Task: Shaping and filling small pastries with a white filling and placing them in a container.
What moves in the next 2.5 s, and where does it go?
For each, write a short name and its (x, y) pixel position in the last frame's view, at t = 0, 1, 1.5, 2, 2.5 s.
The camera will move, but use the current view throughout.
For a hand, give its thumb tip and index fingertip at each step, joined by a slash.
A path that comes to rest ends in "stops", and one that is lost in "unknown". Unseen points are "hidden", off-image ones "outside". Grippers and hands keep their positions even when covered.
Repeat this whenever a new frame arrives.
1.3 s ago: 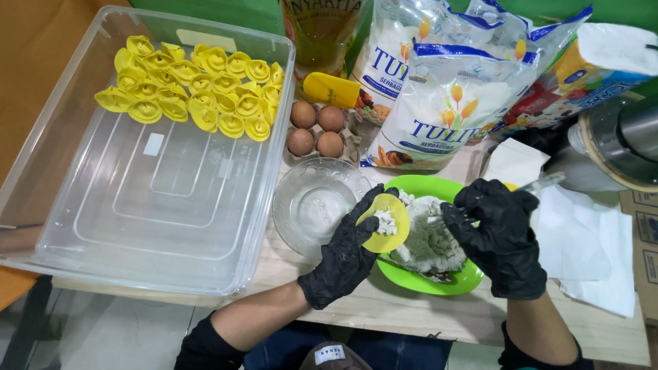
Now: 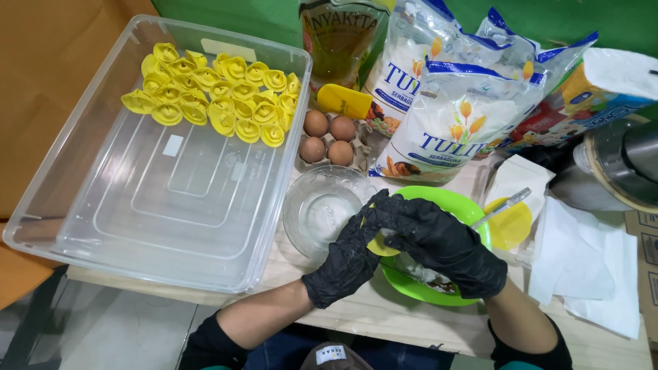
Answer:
yellow dough wrapper with white filling: (380, 236) (380, 227) (383, 225) (375, 215) (374, 215)
left hand: (374, 215)/(379, 196) (384, 228)/(389, 202) (382, 209)/(390, 194) (377, 197)/(385, 188) (384, 218)/(390, 200)
right hand: (376, 239)/(375, 217) (405, 231)/(393, 211) (395, 227)/(396, 219) (391, 232)/(387, 219) (398, 226)/(390, 216)

